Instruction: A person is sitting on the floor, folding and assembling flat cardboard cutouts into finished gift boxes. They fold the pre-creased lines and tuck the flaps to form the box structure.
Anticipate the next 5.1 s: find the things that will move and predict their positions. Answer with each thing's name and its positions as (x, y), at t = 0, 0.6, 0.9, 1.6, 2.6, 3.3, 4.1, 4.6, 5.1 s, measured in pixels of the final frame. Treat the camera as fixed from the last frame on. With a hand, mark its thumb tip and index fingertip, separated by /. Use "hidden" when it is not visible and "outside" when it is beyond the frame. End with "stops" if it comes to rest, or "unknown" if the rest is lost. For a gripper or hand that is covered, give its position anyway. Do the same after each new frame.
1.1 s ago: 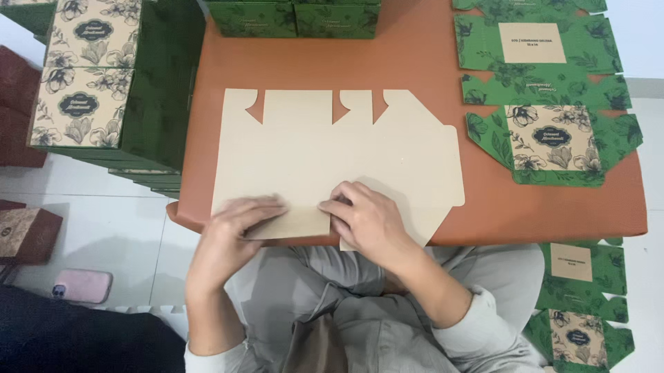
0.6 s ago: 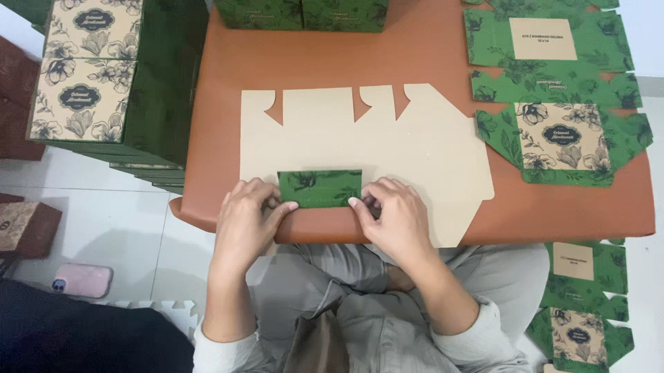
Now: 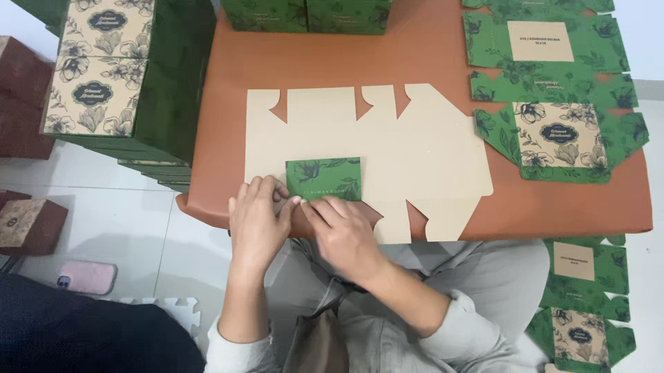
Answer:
flat cardboard box cutout, tan inside and green outside: (364, 161) (367, 162) (368, 165) (364, 161) (366, 161) (358, 161) (318, 195) (352, 161) (345, 151)
left hand: (298, 201)/(284, 199) (291, 258)/(276, 199) (252, 235)/(263, 213) (252, 201)/(237, 207) (248, 196)/(235, 190) (195, 233)/(190, 218) (241, 274)/(246, 273) (423, 207)/(421, 214) (423, 207)/(425, 193)
right hand: (317, 220)/(305, 207) (358, 195)/(364, 167) (327, 211)/(323, 224) (273, 203)/(276, 199) (261, 228)/(256, 203) (267, 229)/(257, 212) (417, 221)/(396, 217) (491, 207)/(480, 175) (454, 203)/(440, 198)

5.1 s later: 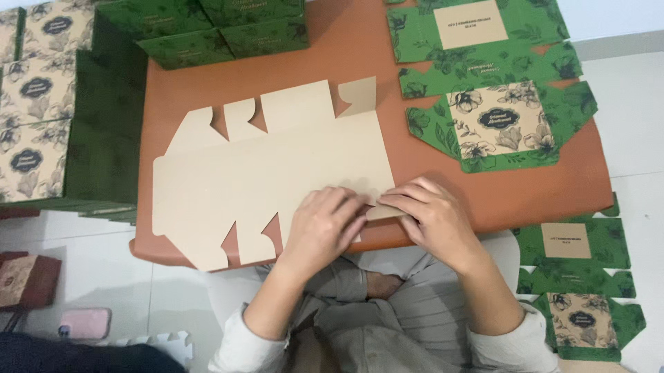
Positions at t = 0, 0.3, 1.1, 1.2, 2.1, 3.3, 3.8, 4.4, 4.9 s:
flat cardboard box cutout, tan inside and green outside: (276, 174) (269, 171) (268, 173) (268, 174) (261, 175) (263, 174) (246, 180) (259, 190) (262, 191)
left hand: (365, 218)/(365, 203) (356, 196)/(356, 191) (358, 194)/(350, 189) (357, 193)/(349, 188) (280, 224)/(289, 216) (290, 205)/(271, 196) (249, 285)/(222, 217) (255, 238)/(256, 241) (249, 238)/(228, 217)
right hand: (397, 208)/(382, 205) (383, 178)/(385, 172) (388, 180)/(393, 147) (401, 179)/(396, 148) (345, 221)/(337, 203) (355, 212)/(342, 210) (353, 165)/(340, 146) (276, 242)/(267, 231) (266, 228)/(268, 184)

